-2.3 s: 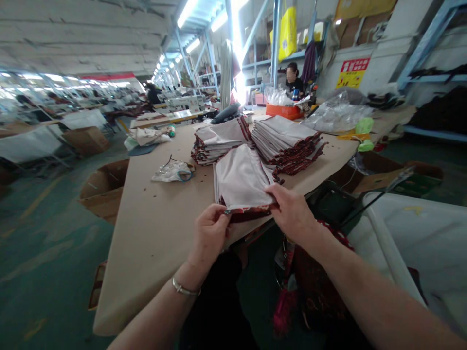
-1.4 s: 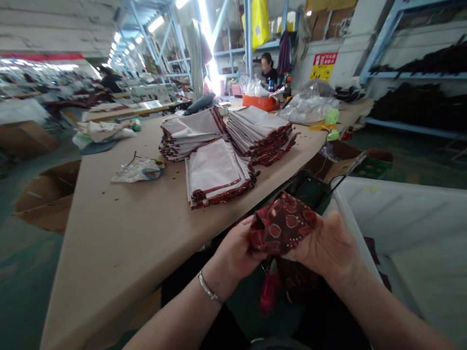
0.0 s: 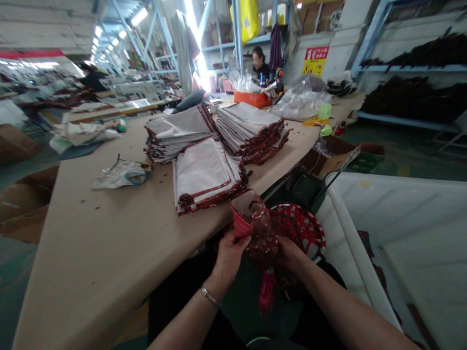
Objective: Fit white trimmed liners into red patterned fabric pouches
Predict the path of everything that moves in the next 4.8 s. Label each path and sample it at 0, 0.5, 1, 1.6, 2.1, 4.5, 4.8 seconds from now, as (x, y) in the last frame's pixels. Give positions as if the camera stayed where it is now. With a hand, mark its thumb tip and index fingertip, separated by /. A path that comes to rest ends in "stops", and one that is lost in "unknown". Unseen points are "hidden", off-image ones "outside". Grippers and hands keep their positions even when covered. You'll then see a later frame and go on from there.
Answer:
red patterned pouch with white lining: (255, 228) (262, 222) (269, 243) (285, 286) stops
red patterned pouch with white lining: (203, 172) (203, 172) (203, 172) (198, 177) (199, 199) hidden (253, 217)
left hand: (251, 239)/(249, 230) (242, 253)/(236, 242) (183, 201)/(186, 191) (184, 195)/(193, 193) (191, 241)/(203, 237) unknown
right hand: (270, 236)/(267, 240) (274, 214)/(270, 213) unknown

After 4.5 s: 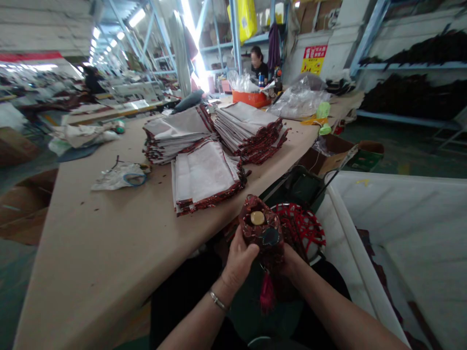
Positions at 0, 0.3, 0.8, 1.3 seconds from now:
red patterned pouch with white lining: hidden (252, 216) (256, 212) (293, 227)

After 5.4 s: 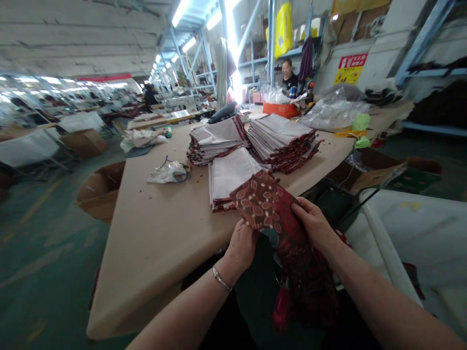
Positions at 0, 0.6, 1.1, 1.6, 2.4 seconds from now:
red patterned pouch with white lining: (271, 212) (295, 210) (347, 239) (312, 269) (305, 284)
left hand: (250, 216)/(261, 214) (269, 212)/(269, 209) (217, 204)/(220, 206) (215, 203)/(222, 197) (214, 195)/(218, 196)
right hand: (290, 206)/(288, 208) (294, 234)/(287, 209) (328, 221)/(325, 214) (318, 237)/(318, 231) (232, 189)/(227, 183)

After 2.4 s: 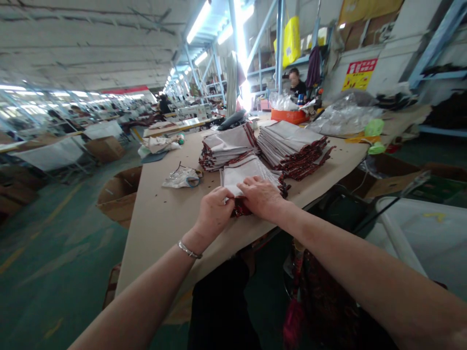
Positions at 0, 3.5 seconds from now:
red patterned pouch with white lining: (244, 181) (335, 279)
right hand: (246, 195)/(241, 189) (334, 255)/(336, 252)

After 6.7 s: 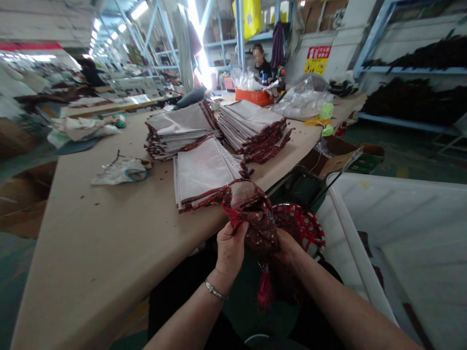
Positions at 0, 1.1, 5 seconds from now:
red patterned pouch with white lining: (252, 216) (292, 244) hidden
red patterned pouch with white lining: (207, 171) (207, 171) (259, 241)
left hand: (249, 227)/(248, 220) (188, 205)/(195, 194) (239, 233)/(242, 234)
right hand: (263, 228)/(261, 233) (296, 230)/(294, 231) (266, 238)/(260, 241)

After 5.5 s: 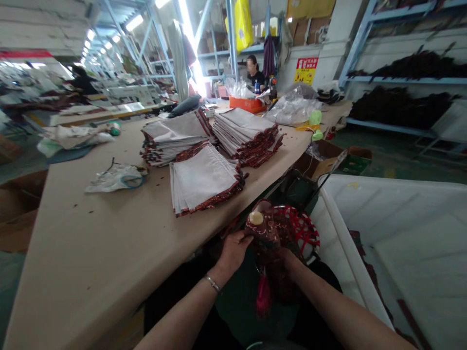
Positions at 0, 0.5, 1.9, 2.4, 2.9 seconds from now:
red patterned pouch with white lining: (264, 231) (252, 238) (279, 235) (285, 247) (291, 261)
left hand: (254, 238)/(257, 237) (234, 235)/(235, 231) unknown

